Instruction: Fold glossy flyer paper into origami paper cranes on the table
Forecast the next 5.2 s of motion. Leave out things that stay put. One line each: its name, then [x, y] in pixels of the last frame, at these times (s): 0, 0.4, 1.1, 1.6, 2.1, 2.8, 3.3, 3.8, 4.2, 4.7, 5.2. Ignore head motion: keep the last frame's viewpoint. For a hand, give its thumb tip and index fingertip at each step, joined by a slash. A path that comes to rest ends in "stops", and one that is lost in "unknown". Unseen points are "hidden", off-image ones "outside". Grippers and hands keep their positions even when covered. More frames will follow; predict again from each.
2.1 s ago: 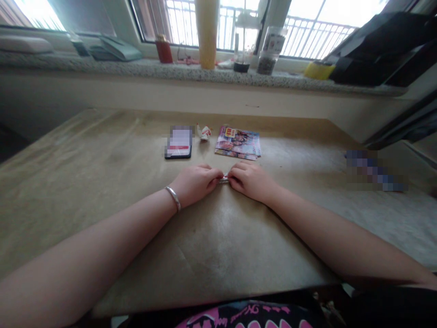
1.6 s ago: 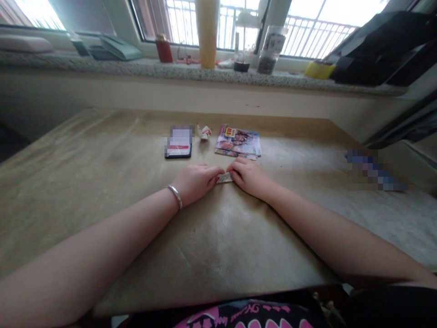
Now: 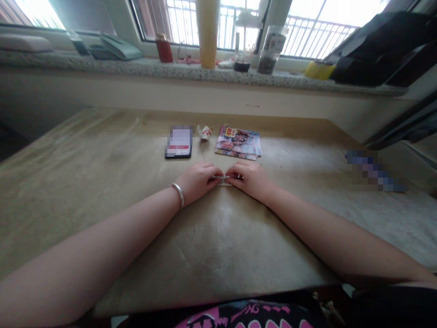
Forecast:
left hand: [220, 180]/[220, 178] [214, 177]/[214, 179] [217, 180]/[211, 182] [217, 180]/[210, 182] [216, 179]/[210, 182] [213, 178]/[213, 179] [216, 183]/[218, 180] [213, 180]/[218, 180] [219, 183]/[219, 182] [220, 181]/[222, 184] [219, 183]/[220, 179]
right hand: [227, 180]/[228, 178] [229, 181]/[230, 180] [230, 182]/[235, 184] [235, 180]/[238, 180] [241, 182]/[240, 180] [235, 177]/[237, 180] [238, 176]/[237, 176] [236, 176]/[238, 175] [237, 177]/[234, 179] [233, 182]/[231, 177] [233, 182]/[232, 180]

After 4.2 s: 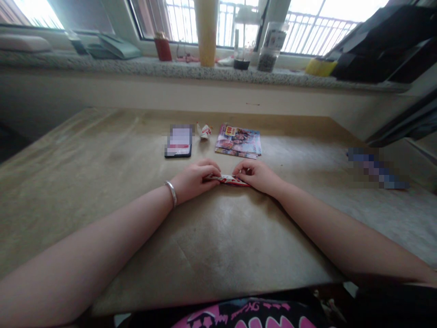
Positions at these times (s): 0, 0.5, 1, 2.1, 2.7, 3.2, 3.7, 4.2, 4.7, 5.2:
right hand: [237, 176]/[234, 178] [233, 180]/[231, 176] [233, 181]/[232, 179] [230, 183]/[234, 183] [231, 185]/[235, 186] [230, 182]/[233, 182] [232, 178]/[231, 177] [236, 173]/[231, 174] [232, 176]/[230, 178] [227, 180]/[227, 178]

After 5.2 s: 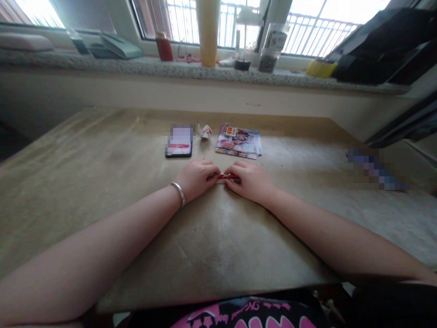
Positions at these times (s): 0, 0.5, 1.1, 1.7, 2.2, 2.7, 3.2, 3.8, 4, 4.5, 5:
red and white folded flyer paper: [223, 177] [224, 178] [226, 178] [226, 179] [226, 180] [227, 180] [230, 184] stops
left hand: [218, 176]/[217, 178] [219, 179]/[219, 181] [220, 181]/[221, 181] [223, 189]/[222, 185] [225, 182]/[225, 184] [220, 184]/[225, 181] [224, 190]/[230, 187] [224, 191]/[234, 183] [225, 192]/[234, 184] [224, 192]/[233, 184] [220, 190]/[227, 186]
right hand: [227, 180]/[227, 178] [227, 180]/[230, 181] [230, 184]/[232, 182] [233, 178]/[233, 177] [228, 179]/[232, 180] [231, 183]/[232, 184] [235, 176]/[233, 178] [236, 177]/[232, 179] [236, 177]/[232, 179] [233, 176]/[228, 165] [232, 176]/[227, 170]

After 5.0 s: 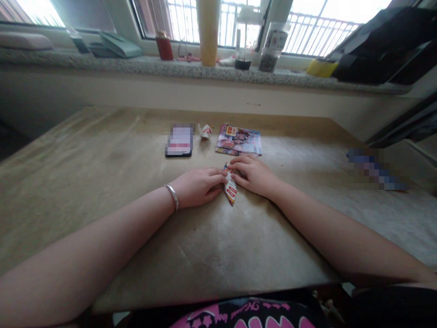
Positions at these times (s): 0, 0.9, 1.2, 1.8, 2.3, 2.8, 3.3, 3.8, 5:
left hand: [220, 190]/[227, 186] [222, 185]/[222, 183] [222, 184]/[220, 182] [221, 183]/[220, 182] [221, 185]/[220, 182] [224, 182]/[219, 181] [222, 178]/[217, 180] stops
right hand: [232, 176]/[227, 170] [234, 183]/[231, 183] [232, 183]/[229, 181] [232, 182]/[229, 182] [231, 183]/[228, 183] [233, 179]/[231, 180] [228, 180]/[232, 181] [229, 177]/[228, 177] [231, 176]/[235, 179]

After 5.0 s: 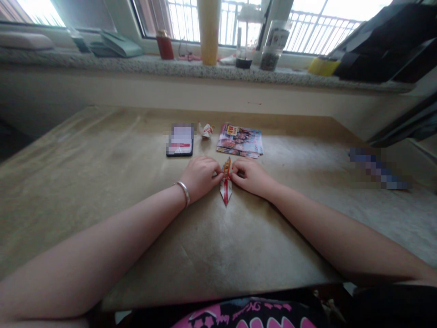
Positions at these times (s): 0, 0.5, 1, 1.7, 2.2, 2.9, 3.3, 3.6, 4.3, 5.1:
left hand: [223, 175]/[217, 177] [224, 179]/[219, 179] [219, 181]/[224, 177] [221, 181]/[228, 180] [222, 182]/[230, 181] [218, 183]/[230, 181] [216, 182]/[230, 183] [224, 182]/[227, 183] [225, 179]/[227, 170] [222, 181]/[226, 174]
right hand: [232, 175]/[237, 179] [231, 174]/[236, 178] [230, 174]/[236, 177] [232, 175]/[237, 176] [232, 177]/[236, 179] [239, 180]/[233, 183] [239, 180]/[235, 184] [240, 181]/[232, 182] [231, 193]/[229, 181] [237, 185]/[231, 178]

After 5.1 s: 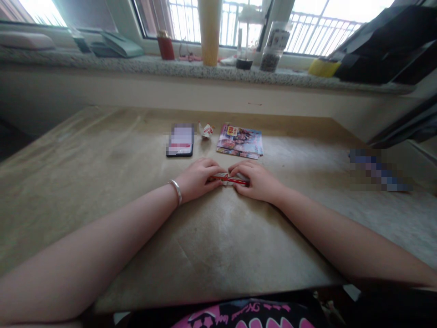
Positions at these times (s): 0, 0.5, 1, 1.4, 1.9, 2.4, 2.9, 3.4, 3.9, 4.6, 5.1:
right hand: [237, 186]/[231, 179] [233, 182]/[232, 176] [232, 180]/[235, 179] [232, 177]/[235, 178] [229, 184]/[230, 176] [234, 181]/[231, 176] [232, 179]/[231, 179] [232, 183]/[230, 181] [235, 177]/[229, 178] [232, 181]/[231, 183] [233, 181]/[231, 183]

